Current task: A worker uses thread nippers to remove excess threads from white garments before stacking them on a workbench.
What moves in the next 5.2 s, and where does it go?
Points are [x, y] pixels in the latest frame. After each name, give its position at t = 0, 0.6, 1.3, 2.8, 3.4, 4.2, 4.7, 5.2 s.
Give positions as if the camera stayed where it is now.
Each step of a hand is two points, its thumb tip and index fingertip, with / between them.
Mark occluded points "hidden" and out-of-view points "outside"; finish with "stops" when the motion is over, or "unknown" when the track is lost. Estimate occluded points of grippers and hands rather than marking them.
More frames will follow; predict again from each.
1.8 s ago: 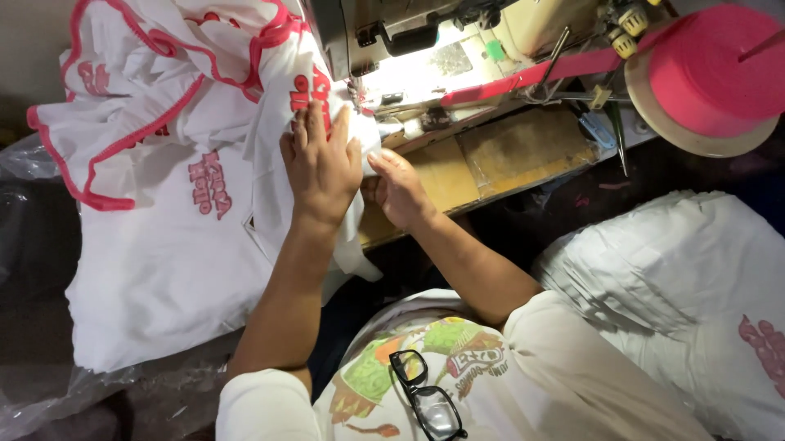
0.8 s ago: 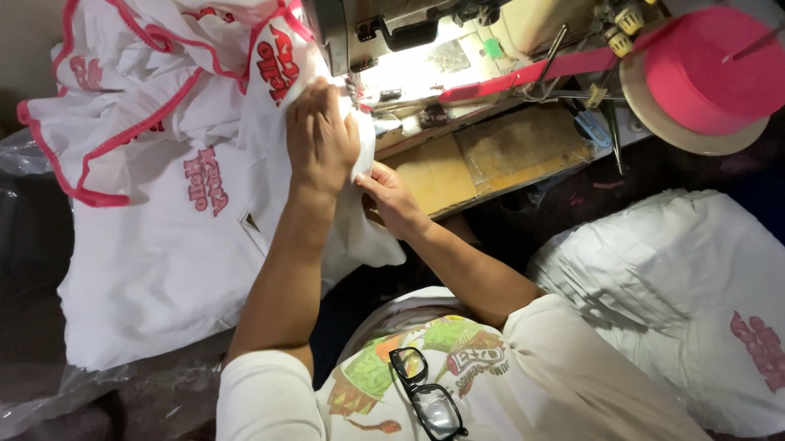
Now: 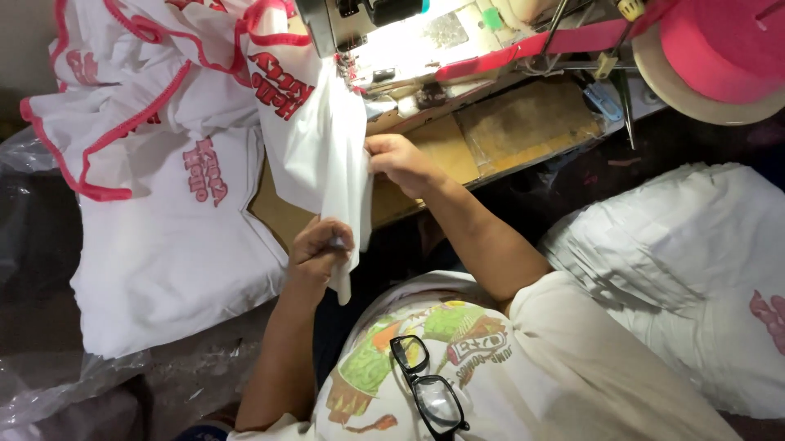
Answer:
white Hello Kitty garment: [319, 135] [330, 137] [289, 75] [243, 23] [243, 22] [238, 27] [274, 36] [253, 76]
left hand: [348, 257]/[350, 246] [317, 214]/[334, 199] [344, 123]/[332, 93] [310, 57]/[282, 28] [311, 58]/[282, 28] [313, 58]/[283, 28] [293, 58]/[273, 29] [256, 288]/[260, 289]
right hand: [366, 162]/[358, 157] [396, 157]/[398, 158] [359, 135]/[357, 139] outside outside outside [623, 45]/outside [353, 208]/[334, 194]

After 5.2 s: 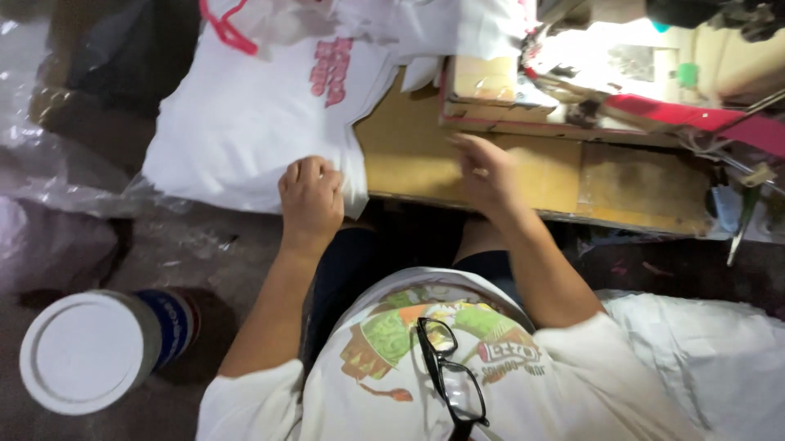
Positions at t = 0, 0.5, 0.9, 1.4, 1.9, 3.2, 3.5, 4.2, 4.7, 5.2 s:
white Hello Kitty garment: [264, 129] [263, 137] [283, 132] [438, 186] [453, 179] [459, 177] [460, 173] [491, 125] [485, 100] [481, 97]
left hand: [328, 188]/[331, 191] [315, 189]/[315, 186] [228, 192]/[236, 177] [459, 98]/[479, 87] [514, 127]/[531, 92] [509, 112]/[523, 100] [513, 112]/[525, 94] [470, 84]/[467, 97] [509, 102]/[517, 78] outside
right hand: [461, 164]/[453, 141] [336, 170]/[307, 148] [361, 175]/[350, 171] [513, 115]/[480, 122] [481, 155]/[477, 149] [491, 133]/[491, 126] [485, 158]/[485, 163] [521, 122]/[520, 114] [504, 110]/[495, 108] [486, 126]/[480, 139]

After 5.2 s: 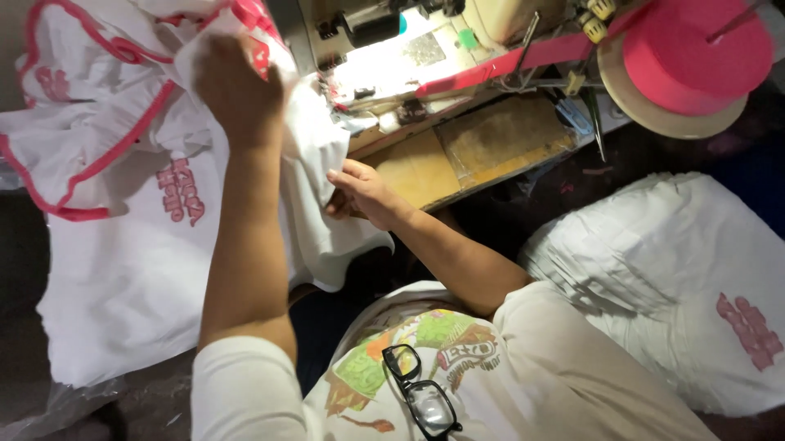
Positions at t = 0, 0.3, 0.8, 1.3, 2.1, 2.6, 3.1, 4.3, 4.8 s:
white Hello Kitty garment: [307, 153] [295, 163] [293, 172] [268, 134] [297, 143] [304, 155] [275, 106] [213, 106] [213, 106]
white Hello Kitty garment: [129, 269] [129, 269] [129, 269] [129, 269] [129, 269] [129, 269] [129, 269] [129, 269] [140, 287]
left hand: [270, 61]/[225, 37] [227, 91]/[222, 72] [176, 141]/[167, 139] [343, 146]/[337, 117] [338, 235]/[337, 229] [324, 252]/[328, 236] [307, 137]/[311, 129] [216, 227]/[213, 210] [234, 295]/[241, 294]
right hand: [328, 171]/[334, 182] [334, 177]/[328, 175] [339, 185]/[337, 182] [339, 183]/[334, 182] [361, 170]/[361, 168] [362, 185]/[358, 181] [335, 164]/[336, 156] [466, 175]/[433, 165] [509, 162]/[491, 138]

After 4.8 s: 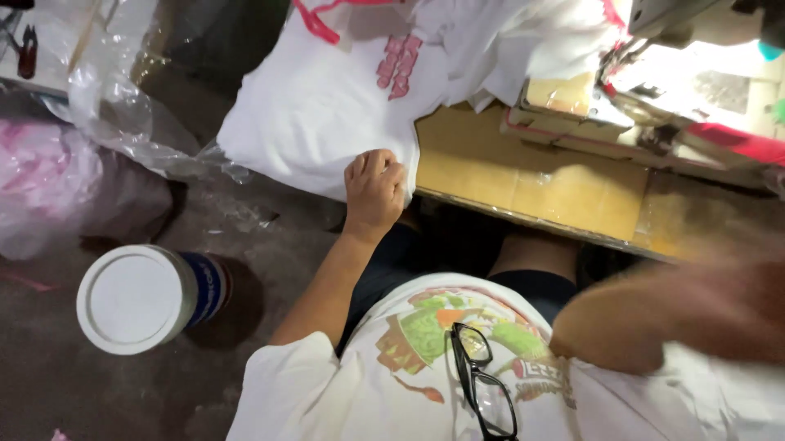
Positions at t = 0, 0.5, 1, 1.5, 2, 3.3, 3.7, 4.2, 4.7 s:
white Hello Kitty garment: [331, 116] [338, 108] [457, 194] [483, 182] [506, 177] [531, 95] [535, 100] [548, 77] [550, 90]
left hand: [387, 178]/[394, 182] [328, 164]/[323, 142] [419, 82]/[440, 64] [583, 136]/[601, 105] [585, 131]/[598, 116] [583, 113]/[598, 90] [588, 53]/[596, 15] [585, 119]/[604, 96] [582, 125]/[600, 122]
right hand: [760, 256]/[779, 223] [404, 142]/[381, 126] [574, 121]/[576, 111] [536, 164]/[530, 160] [548, 147]/[545, 137] [563, 127]/[559, 124] [573, 137]/[555, 129] [554, 144]/[546, 140] [569, 133]/[554, 138]

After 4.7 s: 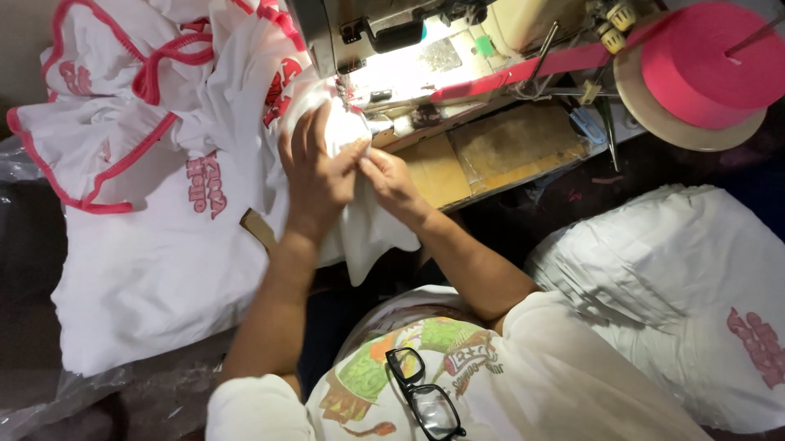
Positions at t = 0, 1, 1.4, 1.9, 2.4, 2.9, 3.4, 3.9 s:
white Hello Kitty garment: [313, 141] [322, 152] [327, 156] [306, 133] [292, 108] [262, 66] [285, 128] [285, 128]
white Hello Kitty garment: [153, 263] [153, 263] [153, 263] [153, 263] [153, 263] [153, 263] [179, 254] [180, 256]
left hand: [352, 152]/[362, 143] [357, 250]/[374, 236] [343, 251]/[363, 236] [285, 151]/[291, 157] [345, 150]/[341, 124] [308, 83]/[293, 51] [260, 283]/[256, 280] [184, 325]/[170, 307]
right hand: [359, 156]/[352, 165] [365, 164]/[368, 169] [376, 158]/[378, 160] [360, 157]/[360, 156] [352, 154]/[351, 154] [364, 165]/[365, 179] [334, 201]/[332, 201] [228, 271]/[214, 269]

